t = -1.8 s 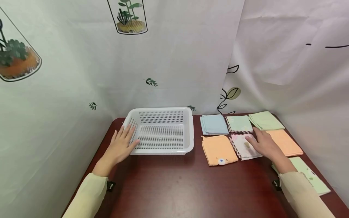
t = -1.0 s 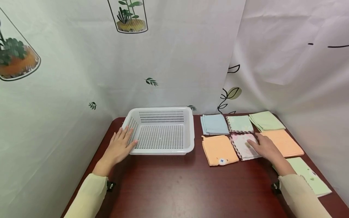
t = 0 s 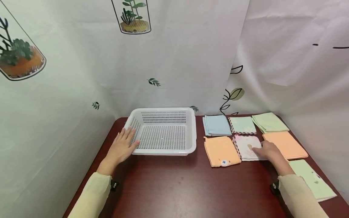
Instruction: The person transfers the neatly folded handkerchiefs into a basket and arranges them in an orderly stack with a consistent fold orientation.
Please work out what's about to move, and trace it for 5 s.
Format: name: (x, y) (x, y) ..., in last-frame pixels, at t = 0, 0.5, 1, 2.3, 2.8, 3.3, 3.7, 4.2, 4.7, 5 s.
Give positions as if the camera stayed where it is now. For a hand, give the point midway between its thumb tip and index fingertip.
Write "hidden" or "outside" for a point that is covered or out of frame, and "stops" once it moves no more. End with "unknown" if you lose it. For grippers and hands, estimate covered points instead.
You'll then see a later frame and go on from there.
white and pink handkerchief with striped trim: (249, 148) (250, 148) (250, 146) (250, 140) (250, 138) (248, 136) (244, 133) (240, 131) (235, 129) (232, 127)
right hand: (259, 149) (261, 147) (259, 143) (257, 136) (256, 133) (253, 132) (250, 129) (246, 127) (241, 125) (237, 124)

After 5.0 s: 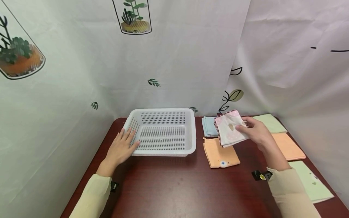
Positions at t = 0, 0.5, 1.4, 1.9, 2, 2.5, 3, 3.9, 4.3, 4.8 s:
white and pink handkerchief with striped trim: (232, 128) (228, 127) (221, 123) (216, 120) (215, 120) (210, 118) (203, 117) (193, 117) (188, 117) (182, 118)
right hand: (237, 125) (233, 123) (226, 118) (221, 116) (220, 115) (214, 114) (207, 113) (196, 113) (191, 113) (184, 114)

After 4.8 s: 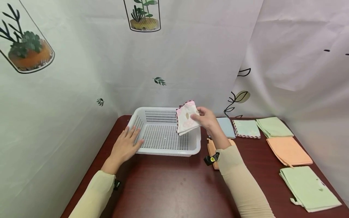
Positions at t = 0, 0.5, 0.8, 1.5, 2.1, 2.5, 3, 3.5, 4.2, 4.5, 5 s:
white and pink handkerchief with striped trim: (188, 118) (183, 118) (182, 118) (176, 119) (172, 121) (170, 123) (167, 125) (165, 126) (166, 131) (167, 133) (169, 134)
right hand: (190, 113) (186, 113) (184, 113) (177, 115) (173, 118) (171, 119) (168, 120) (165, 122) (166, 128) (170, 129) (173, 130)

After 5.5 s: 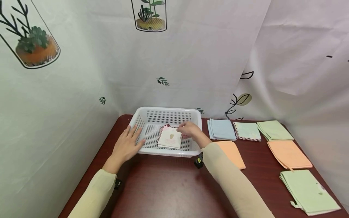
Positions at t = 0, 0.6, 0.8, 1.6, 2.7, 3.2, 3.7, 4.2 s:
right hand: (176, 130) (180, 122) (182, 122) (197, 124) (216, 131) (222, 135) (225, 137) (229, 139)

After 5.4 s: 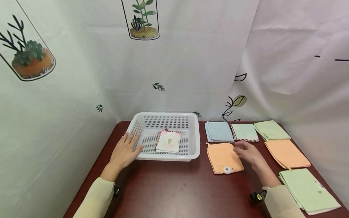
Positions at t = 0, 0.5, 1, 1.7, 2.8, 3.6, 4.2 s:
right hand: (234, 148) (238, 150) (237, 151) (236, 154) (233, 156) (231, 152) (232, 148)

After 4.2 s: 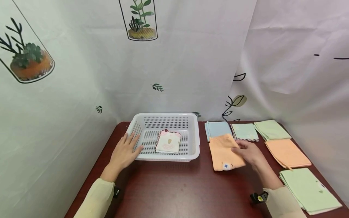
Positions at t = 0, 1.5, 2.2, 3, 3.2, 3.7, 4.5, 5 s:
orange handkerchief with bear face: (226, 153) (226, 145) (225, 142) (223, 138) (222, 136) (219, 134) (214, 129) (208, 127)
right hand: (231, 148) (231, 139) (230, 136) (228, 131) (227, 130) (225, 129) (220, 123) (214, 121)

